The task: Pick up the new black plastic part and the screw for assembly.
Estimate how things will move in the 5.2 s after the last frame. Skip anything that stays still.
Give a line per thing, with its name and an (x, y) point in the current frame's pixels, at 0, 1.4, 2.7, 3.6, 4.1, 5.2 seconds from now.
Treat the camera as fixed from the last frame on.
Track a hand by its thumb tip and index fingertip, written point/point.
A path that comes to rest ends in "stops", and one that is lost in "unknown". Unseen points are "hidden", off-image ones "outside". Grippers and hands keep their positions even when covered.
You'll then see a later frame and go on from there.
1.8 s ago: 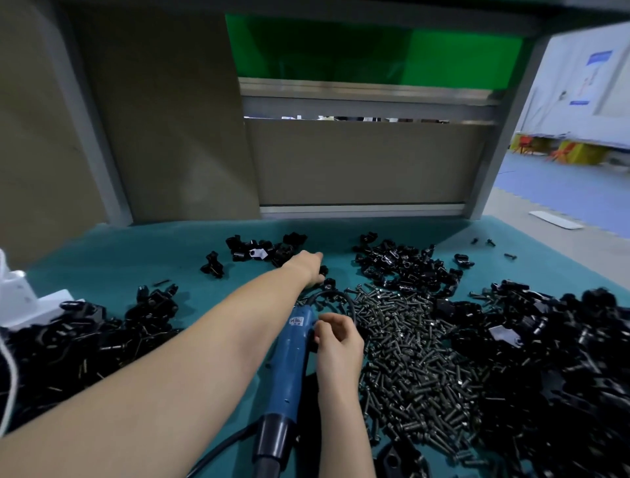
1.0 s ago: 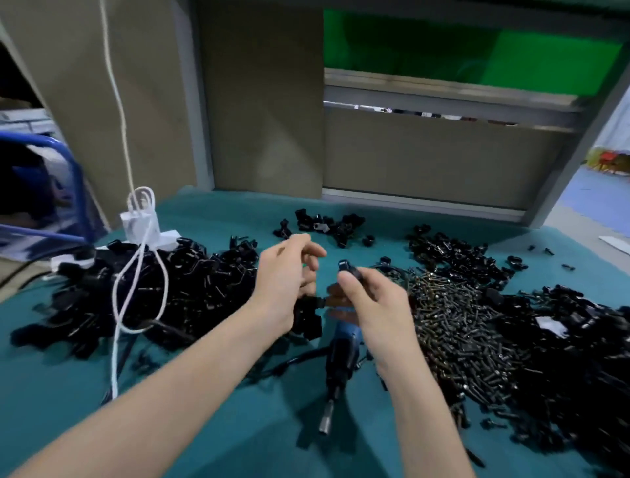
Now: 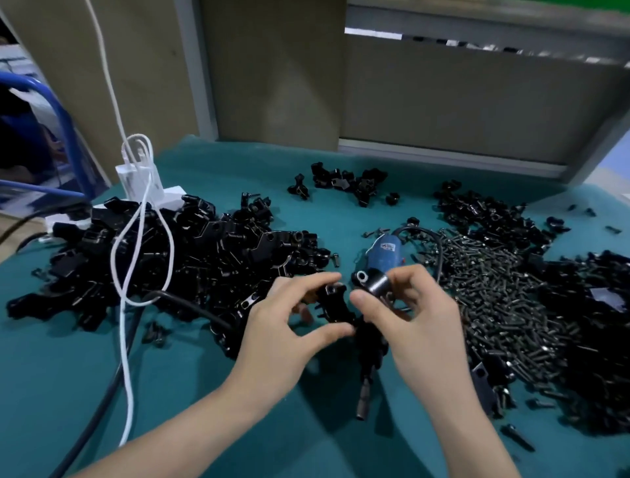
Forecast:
black plastic clamp bracket: (333, 303) (330, 339) (337, 338) (331, 339) (333, 337) (337, 336)
small black clamp cap: (372, 283) (338, 324) (343, 327) stops
left hand: (361, 328)/(342, 271) (339, 363)/(340, 319) (334, 358)/(341, 323) (342, 368)/(343, 330) (333, 363)/(339, 329) (336, 355)/(342, 322)
right hand: (348, 290)/(371, 286) (336, 350)/(336, 318) (484, 261)/(458, 254) (331, 317)/(324, 311) (341, 317)/(325, 295) (444, 268)/(442, 259)

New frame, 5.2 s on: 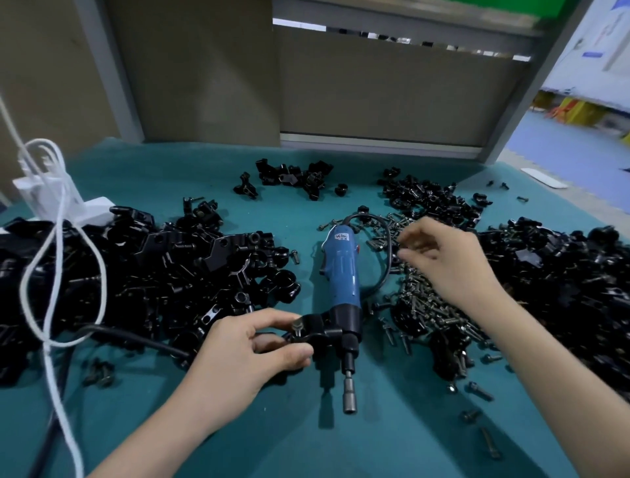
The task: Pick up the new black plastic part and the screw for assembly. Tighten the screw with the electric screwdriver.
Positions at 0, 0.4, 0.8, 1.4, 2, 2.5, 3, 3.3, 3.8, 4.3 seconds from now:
blue electric screwdriver: (345, 293) (345, 293) (345, 293) (345, 293) (345, 293) (345, 293) (344, 293) (377, 232) (377, 196) (379, 180)
black plastic clamp bracket: (310, 335) (309, 339) (311, 340) (311, 339) (314, 328) (251, 330) (234, 323) (242, 321) (259, 330) (262, 334)
small black clamp cap: (315, 324) (314, 327) (316, 328) (315, 327) (314, 316) (260, 316) (241, 310) (248, 309) (264, 320) (267, 325)
metal screw: (297, 326) (298, 330) (301, 330) (301, 330) (297, 319) (249, 310) (235, 298) (249, 299) (268, 310) (271, 316)
metal screw: (401, 247) (326, 316) (327, 318) (328, 319) hidden hidden hidden hidden hidden hidden
left hand: (313, 355)/(313, 320) (311, 358)/(312, 321) (315, 359)/(312, 318) (315, 359)/(314, 318) (313, 349)/(312, 312) (289, 329)/(293, 304) (263, 304)/(266, 317) (274, 307)/(271, 322) (289, 316)/(277, 331) (294, 323)/(274, 334)
right hand: (400, 251)/(396, 243) (324, 321)/(333, 321) (327, 322)/(331, 323) (321, 324)/(341, 323) (318, 299)/(315, 327) (272, 306)/(258, 325) (316, 278)/(346, 276) (366, 181)/(347, 200) (384, 140)/(373, 151) (375, 129)/(372, 138)

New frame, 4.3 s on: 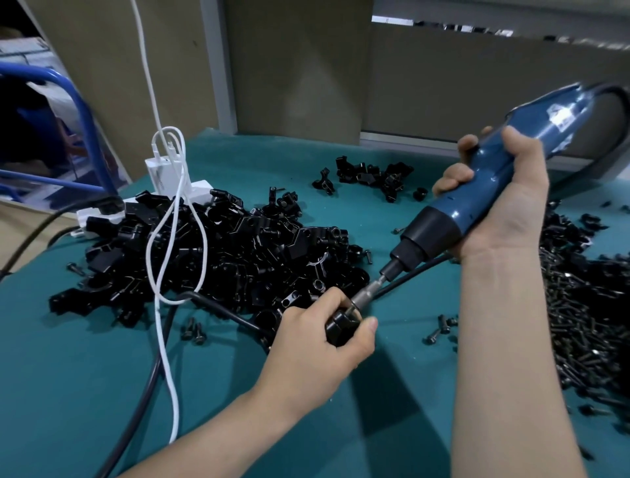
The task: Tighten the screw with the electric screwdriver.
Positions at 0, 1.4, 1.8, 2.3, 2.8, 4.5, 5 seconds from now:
blue electric screwdriver: (482, 187) (504, 186) (497, 187) (492, 188) (515, 199) (511, 197) hidden
black plastic clamp bracket: (341, 326) (351, 343) (349, 338) (349, 337) (356, 355) hidden hidden
small black clamp cap: (346, 318) (343, 329) (340, 326) (340, 326) (370, 341) hidden hidden
left hand: (376, 322)/(350, 329) (382, 331)/(373, 352) (379, 325)/(370, 345) (379, 328)/(370, 348) (387, 307)/(394, 355) unknown
right hand: (490, 131)/(484, 141) (529, 140)/(500, 123) (523, 143)/(493, 124) (514, 144)/(487, 126) (562, 153)/(535, 125) (539, 137)/(514, 125) unknown

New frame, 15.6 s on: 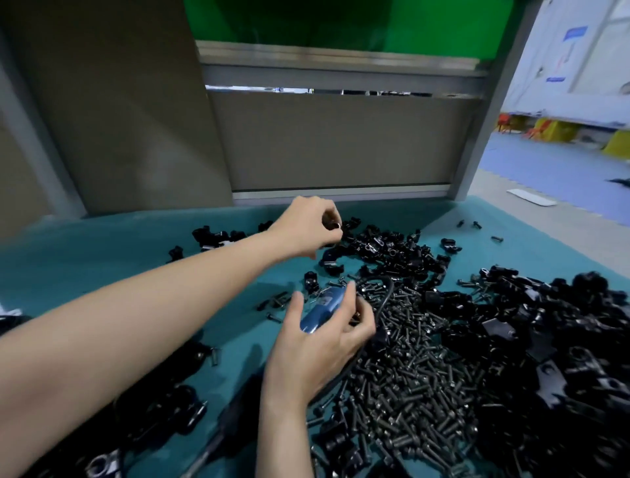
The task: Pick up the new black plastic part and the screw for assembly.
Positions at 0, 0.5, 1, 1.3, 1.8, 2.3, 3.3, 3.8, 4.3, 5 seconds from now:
black plastic clamp bracket: (330, 223) (118, 429) (145, 435) outside outside outside outside outside outside outside
small black clamp cap: hidden (171, 391) (162, 448) (150, 464) (143, 476) outside outside outside outside outside
left hand: (337, 230)/(337, 230) (152, 385)/(154, 372) (158, 451)/(156, 404) outside/(168, 468) outside/(146, 463) outside/(150, 463) outside outside outside outside

